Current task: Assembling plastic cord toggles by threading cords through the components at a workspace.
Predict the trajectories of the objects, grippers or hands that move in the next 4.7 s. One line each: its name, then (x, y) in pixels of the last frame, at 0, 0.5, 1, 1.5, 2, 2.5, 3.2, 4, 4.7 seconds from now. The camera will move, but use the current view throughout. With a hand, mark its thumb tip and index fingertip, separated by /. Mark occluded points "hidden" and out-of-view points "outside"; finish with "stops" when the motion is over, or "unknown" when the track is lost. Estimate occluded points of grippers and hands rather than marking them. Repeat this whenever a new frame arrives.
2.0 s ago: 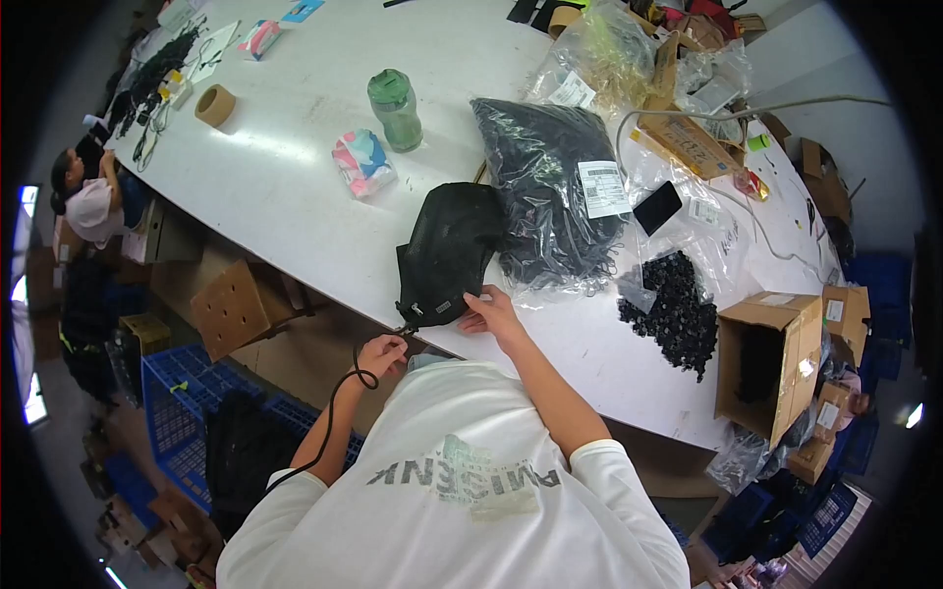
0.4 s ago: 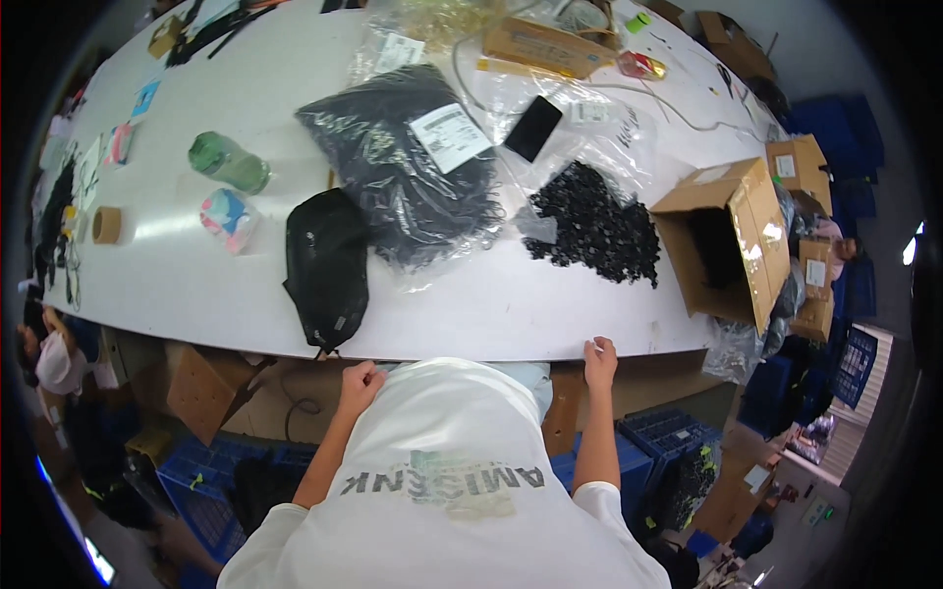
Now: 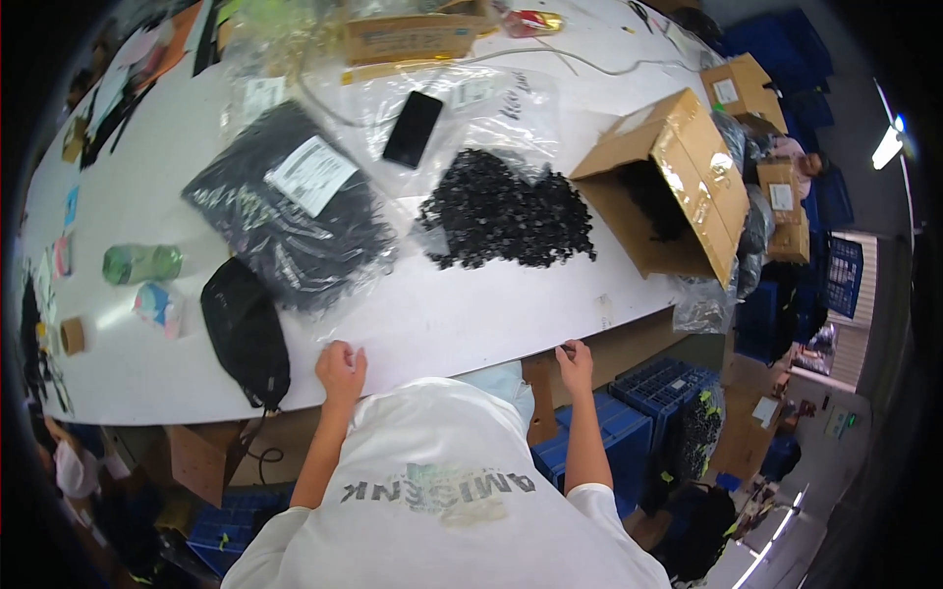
clear labeled bag of black cords: (290, 209) (290, 209) (290, 209) (290, 209) (290, 209) (290, 209) (290, 209) (291, 205) (308, 232)
left hand: (360, 351)/(351, 353) (365, 346)/(362, 350) (371, 346)/(360, 351) (360, 334)/(354, 345) (354, 328)/(348, 341) (358, 325)/(352, 338) (288, 339)/(267, 344) (274, 358)/(233, 354) (271, 358)/(231, 352)
right hand: (558, 347)/(567, 340) (608, 312)/(612, 309) (611, 312)/(614, 314) (598, 302)/(601, 303) (592, 298)/(596, 298) (596, 294)/(600, 295) (599, 297)/(601, 298) (319, 282)/(305, 268) (350, 301)/(354, 300)

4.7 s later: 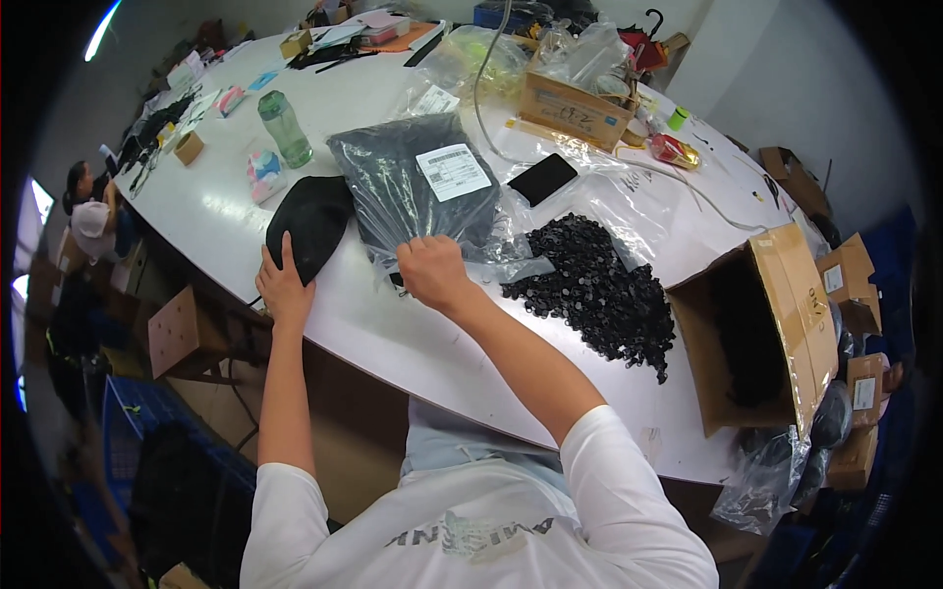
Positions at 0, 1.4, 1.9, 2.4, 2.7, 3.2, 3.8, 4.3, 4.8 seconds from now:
black fabric pouch: (306, 228) (314, 237) (314, 246) stops
clear labeled bag of black cords: (417, 188) (429, 212) (419, 209) (419, 207) (425, 208) stops
small bunch of black cord pulls: hidden hidden hidden hidden (471, 282) (532, 349) (597, 370) (633, 342) (601, 340)
left hand: (307, 282)/(285, 232) (331, 286)/(305, 248) (410, 321)/(379, 288) (473, 365)/(463, 335) (439, 349)/(431, 330) (462, 353)/(457, 342) (595, 307)/(587, 288) (565, 348)/(557, 328) (558, 331)/(553, 316)
right hand: (408, 262)/(411, 264) (478, 334)/(479, 306) (447, 281)/(468, 254) (458, 254)/(458, 253) (471, 258)/(469, 262) (518, 324)/(532, 348) (599, 344)/(591, 379) (631, 318)/(607, 316) (598, 327)/(590, 349)

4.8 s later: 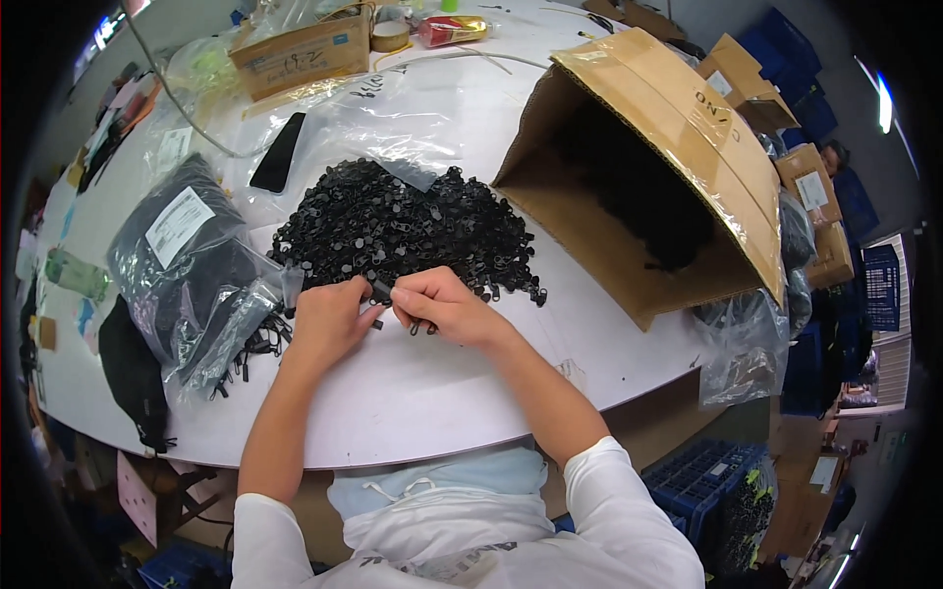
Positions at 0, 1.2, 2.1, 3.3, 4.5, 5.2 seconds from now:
left hand: (377, 311)/(361, 298) (368, 297)/(361, 294) (373, 316)/(377, 305) (377, 294)/(377, 309) (365, 293)/(359, 295) (359, 284)/(356, 285)
right hand: (391, 296)/(404, 325) (399, 285)/(398, 285) (412, 317)/(393, 310) (390, 321)/(397, 312) (385, 322)/(399, 314) (385, 315)/(390, 306)

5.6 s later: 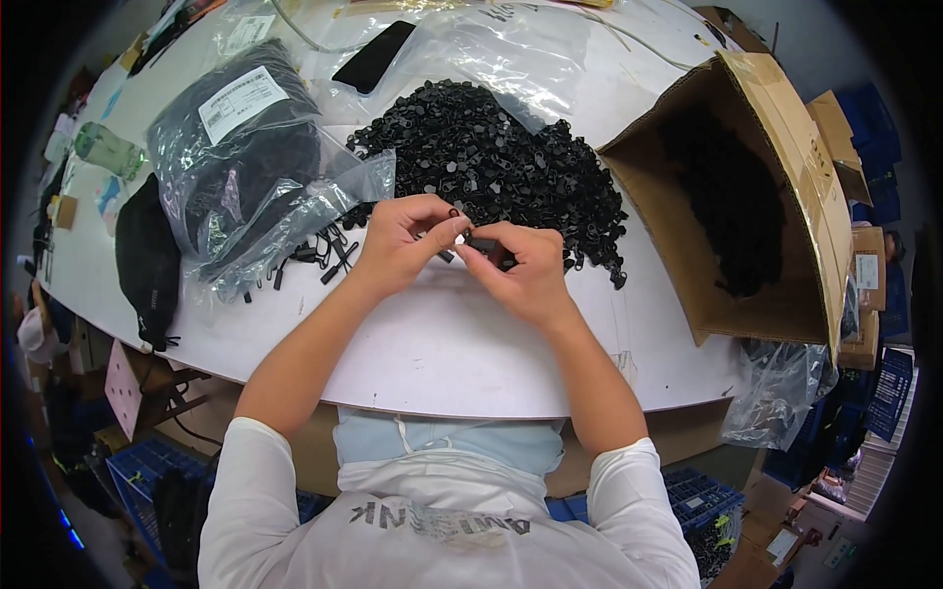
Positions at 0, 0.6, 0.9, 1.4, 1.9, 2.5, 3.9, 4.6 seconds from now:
small bunch of black cord pulls: (492, 252) (487, 251) (490, 253) (470, 249) (476, 246) (488, 268) (524, 273) (526, 271)
left hand: (463, 223)/(461, 231) (459, 223)/(465, 215) (458, 233)/(472, 220) (442, 242)/(457, 228) (447, 225)/(452, 211) (461, 237)/(455, 231) (466, 250)/(453, 228) (457, 220)/(452, 223)
right hand: (462, 250)/(472, 240) (467, 253)/(473, 244) (466, 247)/(470, 237) (460, 254)/(472, 253) (468, 251)/(482, 250) (459, 260)/(464, 259) (514, 232)/(502, 228) (506, 228)/(504, 225)

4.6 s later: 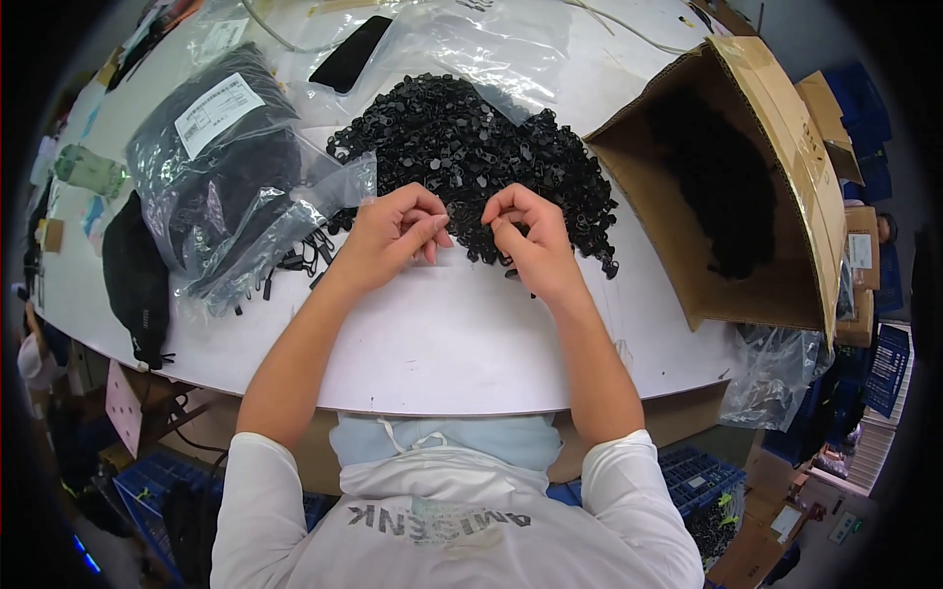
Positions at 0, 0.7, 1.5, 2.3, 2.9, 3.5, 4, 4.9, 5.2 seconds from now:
small bunch of black cord pulls: (516, 267) (521, 264) (507, 260) (490, 262) (455, 246) (491, 247) (486, 251) (479, 249) (478, 255)
small black toggle piece: hidden hidden hidden (455, 248) (432, 233) (443, 231) (453, 229) (462, 232) (460, 241)
left hand: (443, 218)/(438, 221) (441, 223)/(430, 225) (441, 220)/(428, 222) (444, 222)/(431, 224) (420, 213)/(414, 215) (439, 218)/(432, 218) (444, 222)/(434, 224) (455, 223)/(444, 235) (457, 232)/(444, 256)
right hand: (493, 223)/(492, 221) (518, 215)/(498, 209) (476, 227)/(470, 220) (464, 255)/(470, 254) (444, 245)/(446, 243) (468, 241)/(468, 232) (465, 238)/(465, 230) (461, 243)/(463, 233) (460, 247)/(462, 238)

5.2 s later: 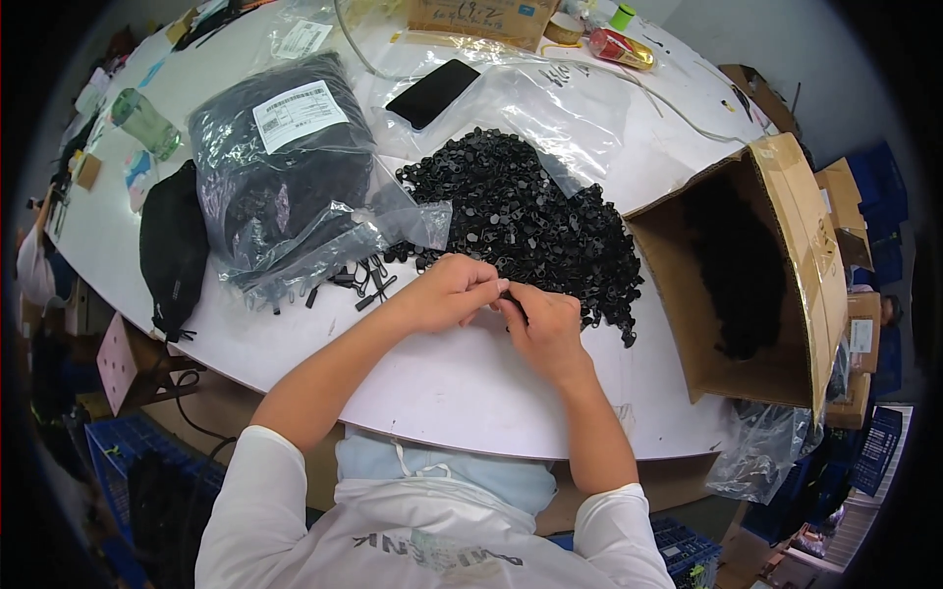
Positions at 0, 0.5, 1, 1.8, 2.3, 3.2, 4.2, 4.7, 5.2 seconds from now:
small bunch of black cord pulls: (517, 308) (518, 296) (527, 302) (520, 302) (517, 298) (525, 305) (528, 352) (513, 321) (629, 335)
small black toggle piece: (504, 292) (506, 272) (513, 285) (513, 290) (499, 279) (506, 281) (510, 290) (494, 304) hidden
left hand: (503, 283)/(486, 303) (496, 268)/(502, 267) (499, 288)/(504, 277) (503, 296)/(508, 281) (486, 273)/(490, 266) (502, 276)/(501, 278) (500, 292)/(504, 284) (492, 285)/(473, 285) (490, 284)/(473, 266)
right hand: (502, 297)/(506, 289) (501, 296)/(507, 290) (510, 296)/(516, 302) (511, 304)/(519, 300) (509, 298)/(516, 297) (509, 295)/(527, 307) (501, 297)/(505, 324) (495, 311)/(506, 317) (670, 288)/(642, 301)

